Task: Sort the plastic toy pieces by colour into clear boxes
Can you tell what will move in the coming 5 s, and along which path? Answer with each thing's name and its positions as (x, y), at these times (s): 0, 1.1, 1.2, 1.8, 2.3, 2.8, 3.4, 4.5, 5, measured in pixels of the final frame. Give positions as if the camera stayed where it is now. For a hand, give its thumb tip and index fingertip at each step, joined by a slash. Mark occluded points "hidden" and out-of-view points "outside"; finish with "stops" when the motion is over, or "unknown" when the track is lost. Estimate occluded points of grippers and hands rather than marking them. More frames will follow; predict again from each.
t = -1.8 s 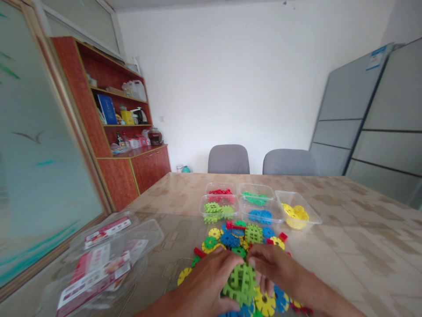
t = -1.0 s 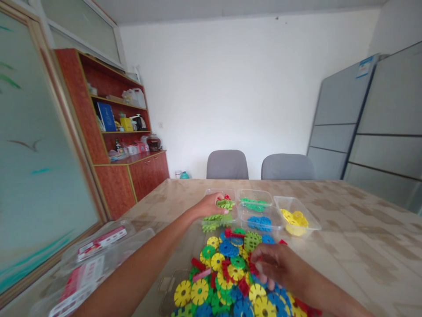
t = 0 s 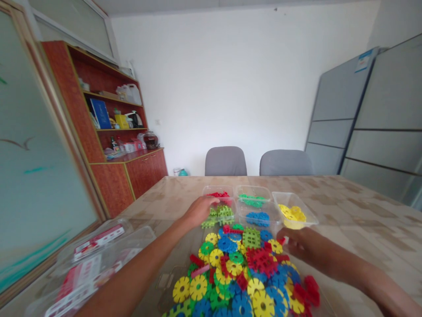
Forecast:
red lattice pieces: (260, 259) (260, 259) (260, 259) (248, 259) (250, 261) (251, 262) (255, 270) (244, 262) (227, 248)
left hand: (207, 208)/(222, 205) (212, 255)/(223, 249) (212, 264)/(224, 253) (226, 281)/(235, 261) (227, 297)/(228, 277) (219, 290)/(227, 264) (218, 271)/(243, 250) (240, 283)/(244, 244) (225, 251)/(228, 239)
right hand: (286, 246)/(284, 250) (303, 291)/(279, 268) (292, 287)/(273, 271) (254, 276)/(245, 254) (258, 259)/(258, 266) (256, 265)/(261, 265) (254, 276)/(250, 263) (247, 260)/(240, 250) (245, 275)/(246, 275)

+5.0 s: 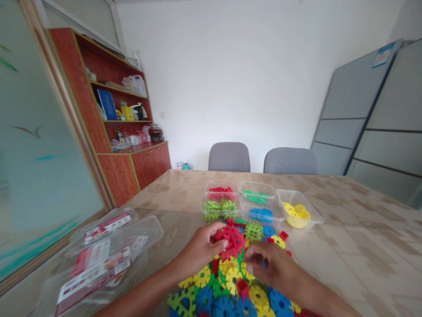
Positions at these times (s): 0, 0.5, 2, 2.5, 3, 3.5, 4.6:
red lattice pieces: (230, 240) (235, 257) hidden (221, 190) stops
bunch of blue snowflake discs: hidden hidden hidden hidden (277, 288) (270, 254) (281, 277)
left hand: (229, 243)/(232, 232) (238, 259)/(238, 245) unknown
right hand: (248, 266)/(249, 266) (253, 263)/(251, 258) (255, 240)/(257, 247) (273, 241)/(270, 245) (287, 311)/(267, 282) (273, 260)/(268, 262) (286, 278)/(274, 277)

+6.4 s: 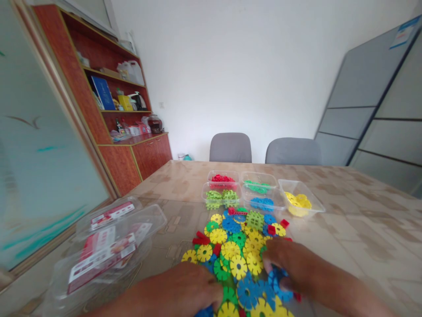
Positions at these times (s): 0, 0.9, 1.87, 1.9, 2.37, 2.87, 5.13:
bunch of blue snowflake discs: (278, 280) (235, 268) (260, 200) stops
blue snowflake discs: hidden hidden hidden hidden (251, 289) (257, 296) hidden
blue snowflake discs: hidden hidden hidden hidden (271, 261) (271, 261) (285, 256)
left hand: outside (227, 279)/(229, 264) (212, 239)/(217, 237) (211, 239)/(216, 236) (218, 274)/(230, 258) outside/(263, 306) unknown
right hand: (287, 282)/(270, 278) (241, 268)/(242, 264) (267, 190)/(269, 192) (266, 190)/(268, 192) (276, 254)/(266, 245) (261, 240)/(269, 251) (289, 265)/(282, 266)

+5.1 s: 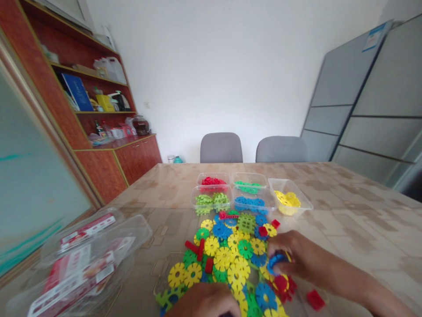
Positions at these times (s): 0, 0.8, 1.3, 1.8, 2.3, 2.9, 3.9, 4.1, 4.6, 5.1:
blue snowflake discs: hidden (229, 256) (242, 192) (244, 203) (244, 203) hidden hidden hidden hidden hidden
blue snowflake discs: (277, 261) (268, 268) (267, 194) (258, 203) (258, 203) hidden hidden hidden hidden hidden
bunch of yellow snowflake discs: hidden hidden hidden (224, 260) (224, 260) (222, 264) (221, 253) (226, 254) (228, 259) (228, 282)
yellow snowflake discs: hidden hidden hidden hidden hidden (250, 274) (250, 265) (250, 264) (250, 263) (247, 260)
right hand: (281, 269)/(274, 271) (270, 280)/(267, 271) (265, 192)/(267, 197) (263, 229)/(261, 232) (262, 260)/(251, 250) (256, 290)/(242, 271) (253, 276)/(235, 249) (254, 276)/(234, 252) (252, 275)/(239, 254) (246, 263)/(253, 259)

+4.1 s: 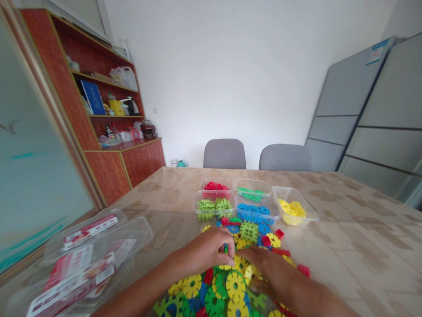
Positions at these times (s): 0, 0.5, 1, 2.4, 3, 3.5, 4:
bunch of yellow snowflake discs: (227, 262) (229, 268) (229, 293) (244, 295) (246, 300) (238, 255) (275, 202)
yellow snowflake discs: (252, 275) (252, 274) (249, 271) (264, 251) (265, 249) (286, 219) (300, 206)
left hand: (234, 266)/(232, 262) (225, 276)/(229, 256) outside/(228, 298) (245, 315)/(258, 288) outside/(261, 299) (245, 282)/(248, 252) (282, 213)/(278, 200)
right hand: (256, 288)/(235, 261) (254, 287)/(240, 263) (248, 273)/(255, 270) (259, 252)/(270, 250) (260, 249)/(274, 247) (280, 216)/(291, 222) (300, 195)/(307, 204)

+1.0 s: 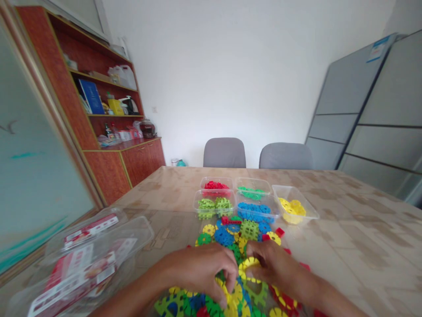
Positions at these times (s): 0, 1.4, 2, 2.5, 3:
bunch of yellow snowflake discs: (230, 291) (245, 293) (247, 298) (239, 254) (276, 201)
yellow snowflake discs: (250, 269) (264, 250) (266, 248) (287, 218) (301, 205)
left hand: (231, 316)/(229, 296) (246, 313)/(259, 286) outside/(262, 297) (246, 280)/(249, 251) (283, 211)/(278, 199)
right hand: (249, 272)/(256, 269) (260, 251)/(271, 249) (261, 248)/(275, 246) (281, 215)/(291, 220) (301, 194)/(307, 202)

